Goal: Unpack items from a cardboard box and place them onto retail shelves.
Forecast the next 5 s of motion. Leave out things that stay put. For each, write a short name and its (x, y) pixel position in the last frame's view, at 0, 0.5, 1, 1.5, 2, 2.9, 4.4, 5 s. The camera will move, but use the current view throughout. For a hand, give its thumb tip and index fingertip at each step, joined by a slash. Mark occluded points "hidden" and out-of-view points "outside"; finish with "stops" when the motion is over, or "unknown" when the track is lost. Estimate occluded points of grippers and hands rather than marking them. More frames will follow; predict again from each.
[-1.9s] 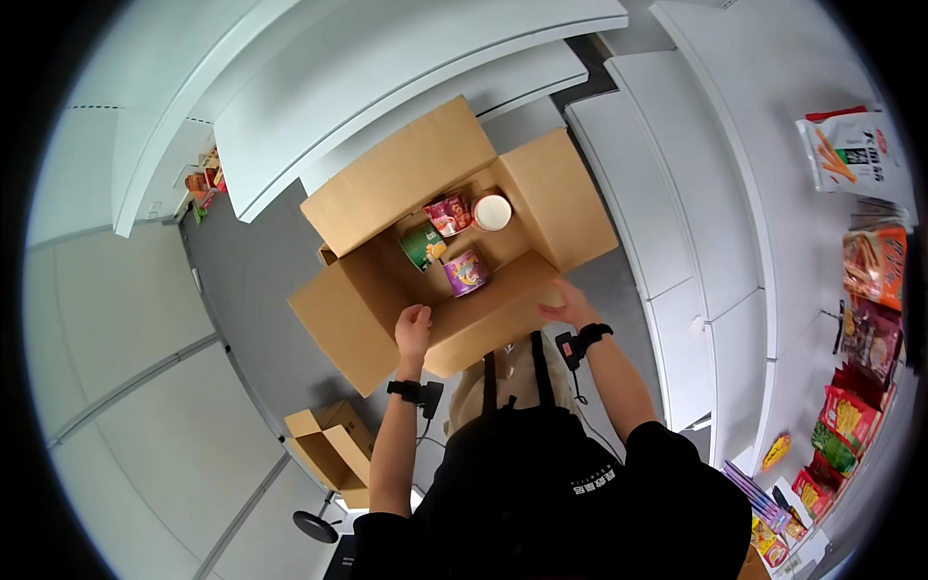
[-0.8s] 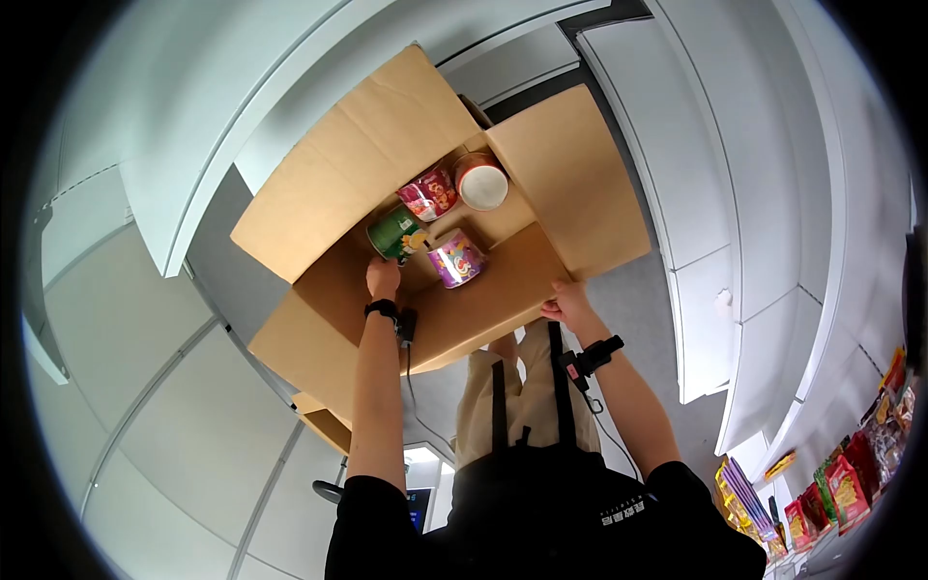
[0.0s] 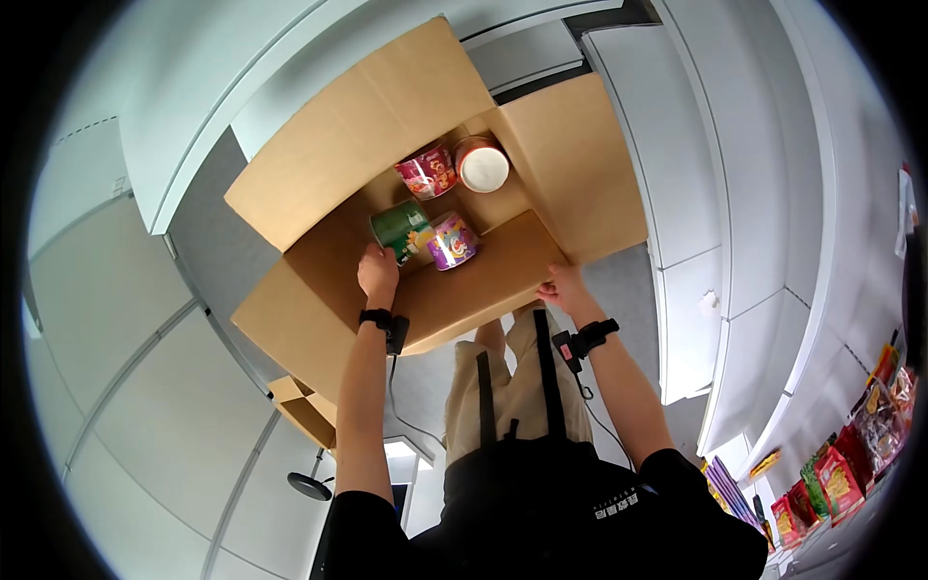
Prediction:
green instant noodle cup: (402, 231) (414, 289) (393, 376) (423, 462) (463, 505) (607, 544) outside outside
left hand: (387, 248)/(382, 257) (379, 312)/(375, 312) (347, 399)/(342, 386) (352, 502)/(346, 485) (392, 543)/(356, 481) outside/(571, 539) outside outside
right hand: (546, 262)/(545, 264) (533, 296)/(537, 288) (446, 425)/(483, 341) (447, 518)/(484, 442) outside/(489, 527) outside/(638, 552) outside unknown

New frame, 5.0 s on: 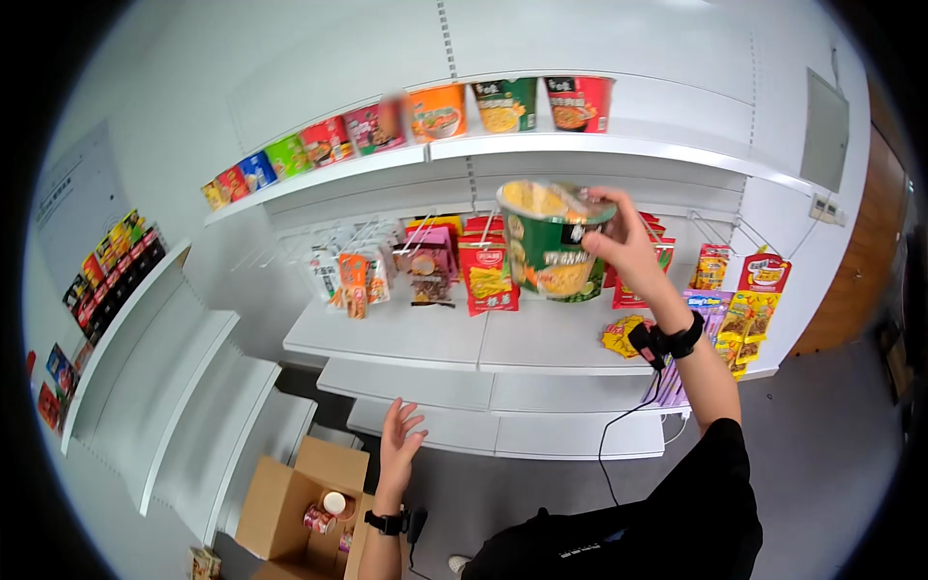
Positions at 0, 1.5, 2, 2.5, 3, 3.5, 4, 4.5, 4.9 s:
green instant noodle cup: (555, 242) (650, 111) (650, 111) (646, 112) (646, 112) (646, 112) (646, 112) hidden hidden
left hand: (420, 434)/(400, 399) (409, 436)/(391, 413) (400, 445)/(385, 424) (385, 457)/(370, 437) (345, 490)/(336, 477) (299, 527)/(298, 520) (290, 525)/(290, 518) (291, 539)/(290, 533) (288, 539)/(289, 537)
right hand: (584, 241)/(590, 193) (651, 94)/(675, 83) (651, 118)/(666, 108) (661, 106)/(692, 104) (460, 237)/(456, 225) (348, 346)/(343, 342) (339, 395)/(338, 395) (343, 427)/(344, 431) (333, 443)/(336, 446)

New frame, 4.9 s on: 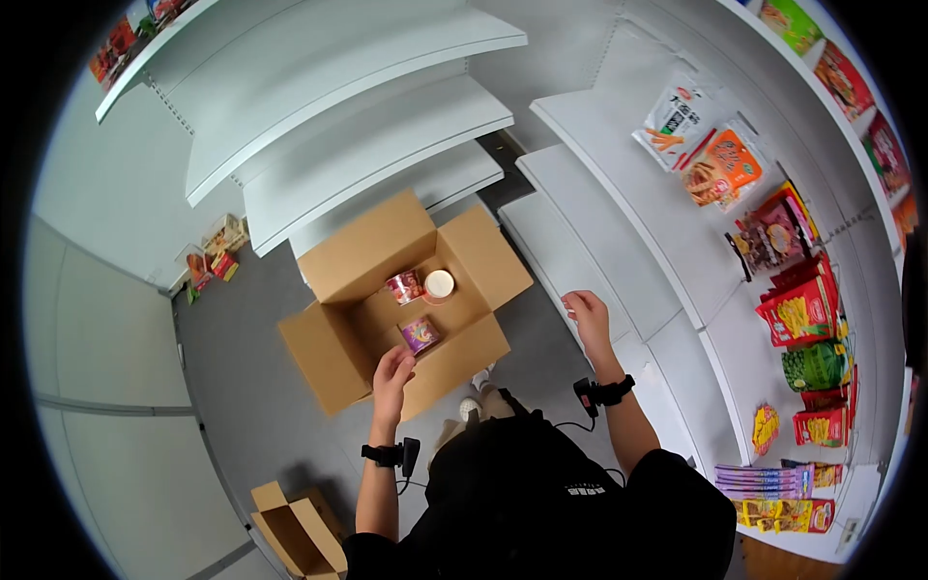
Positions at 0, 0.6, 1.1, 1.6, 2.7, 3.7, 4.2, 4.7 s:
purple cartoon noodle cup: (420, 335) (420, 335) (420, 335) (420, 335) (422, 326) (411, 330) (410, 317) (421, 304)
left hand: (407, 359)/(404, 347) (400, 319)/(402, 319) (430, 312)/(429, 318) (416, 324)/(408, 329) (415, 326)/(412, 326) (404, 337)/(398, 340) (392, 338)/(396, 339) (398, 341)/(409, 321)
right hand: (571, 296)/(566, 298) (505, 299)/(504, 307) (485, 309)/(487, 323) (478, 326)/(481, 334) (479, 324)/(478, 330) (490, 339)/(491, 343) (484, 328)/(485, 326) (455, 335)/(464, 285)

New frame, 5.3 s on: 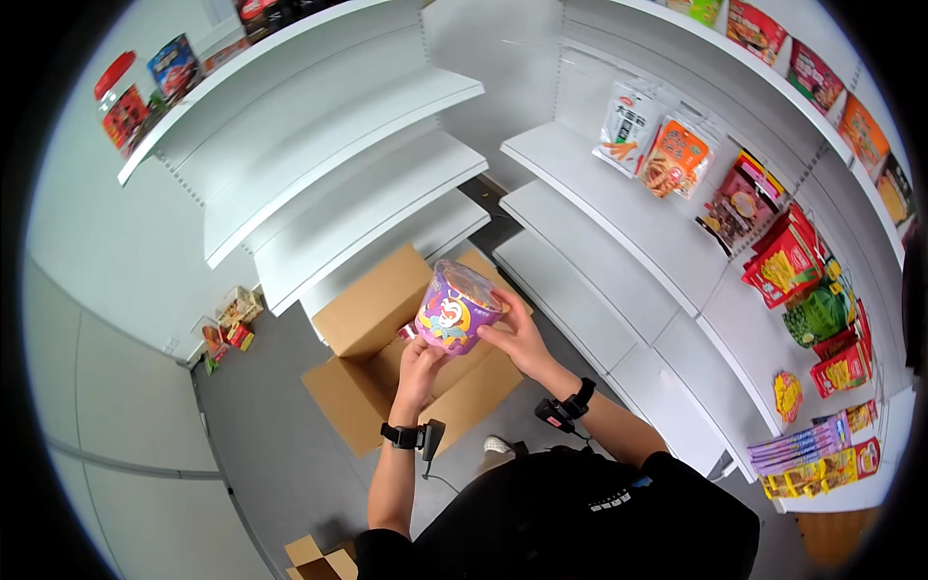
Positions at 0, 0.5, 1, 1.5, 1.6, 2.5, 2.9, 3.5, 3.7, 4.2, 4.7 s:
purple cartoon noodle cup: (457, 307) (571, 328) (708, 388) (780, 415) (808, 421) hidden hidden hidden hidden hidden hidden
left hand: (441, 348)/(448, 330) (558, 372)/(561, 356) (694, 435)/(695, 420) (756, 462)/(755, 452) (772, 454)/(773, 442) (808, 455)/(812, 437) (800, 460)/(804, 442) (794, 457)/(797, 440) (794, 455)/(796, 438) (789, 460)/(792, 445) (750, 457)/(751, 452)
right hand: (482, 330)/(493, 290) (592, 353)/(610, 308) (733, 415)/(743, 372) (805, 443)/(815, 401) (822, 447)/(835, 405) unknown

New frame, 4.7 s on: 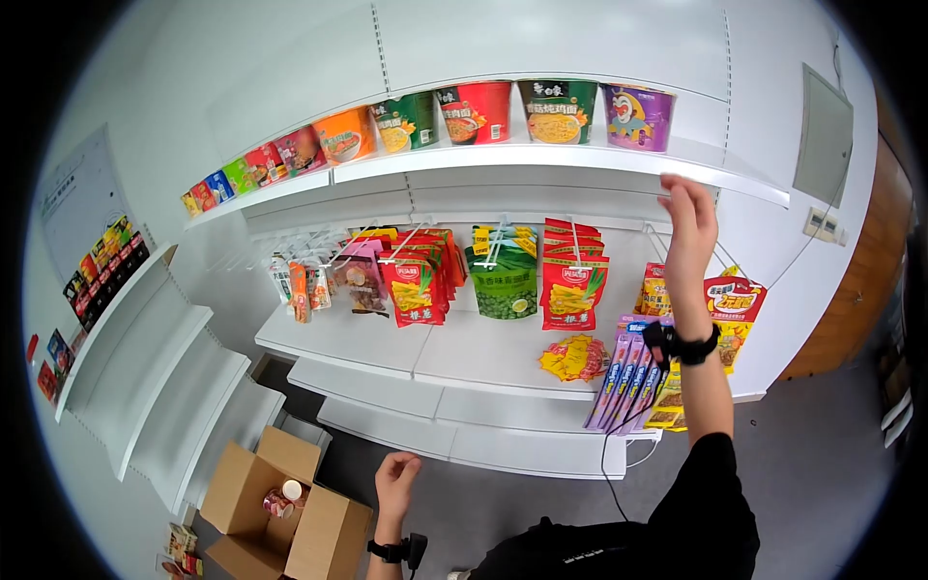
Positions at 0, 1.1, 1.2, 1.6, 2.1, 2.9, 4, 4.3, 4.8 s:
left hand: (415, 463)/(414, 459) (371, 493)/(371, 495) (374, 496)/(375, 499) (362, 526)/(364, 525) (311, 532)/(314, 535) (273, 547)/(276, 547) (249, 496)/(253, 499) (262, 499)/(269, 508) (264, 501)/(278, 519)
right hand: (677, 188)/(671, 177) (522, 382)/(517, 381) (502, 394)/(496, 395) (431, 438)/(431, 444) (396, 465)/(397, 470) (340, 477)/(340, 480) (320, 476)/(330, 488) (309, 484)/(323, 498) (306, 487)/(311, 497)

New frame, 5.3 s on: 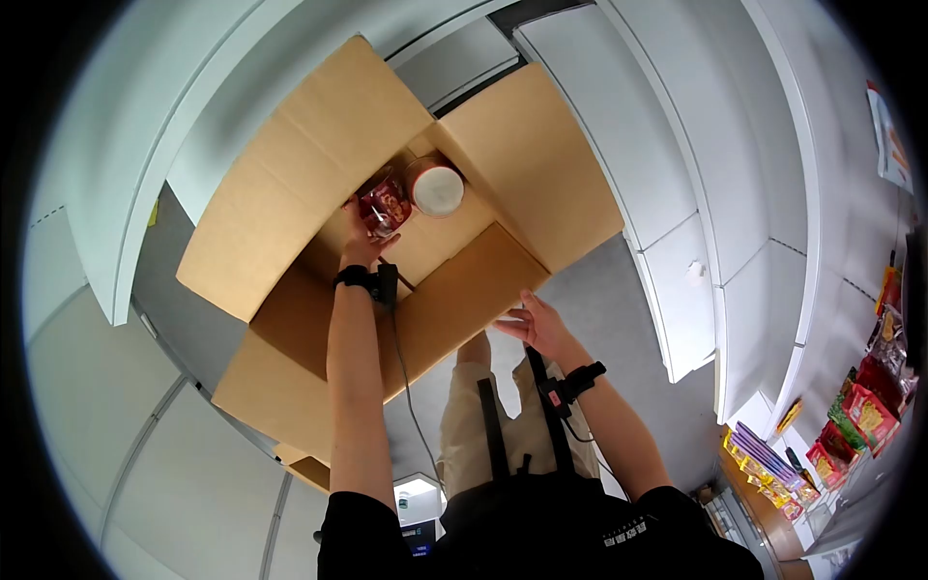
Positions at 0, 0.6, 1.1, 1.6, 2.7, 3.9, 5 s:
dark red noodle cup: (383, 206) (392, 298) (373, 359) (387, 533) outside outside outside
left hand: (351, 195)/(369, 205) (368, 307)/(392, 309) (333, 413)/(359, 372) outside/(350, 528) outside outside outside
right hand: (527, 289)/(508, 289) (526, 290)/(513, 297) (514, 360)/(505, 328) outside/(480, 520) outside outside outside

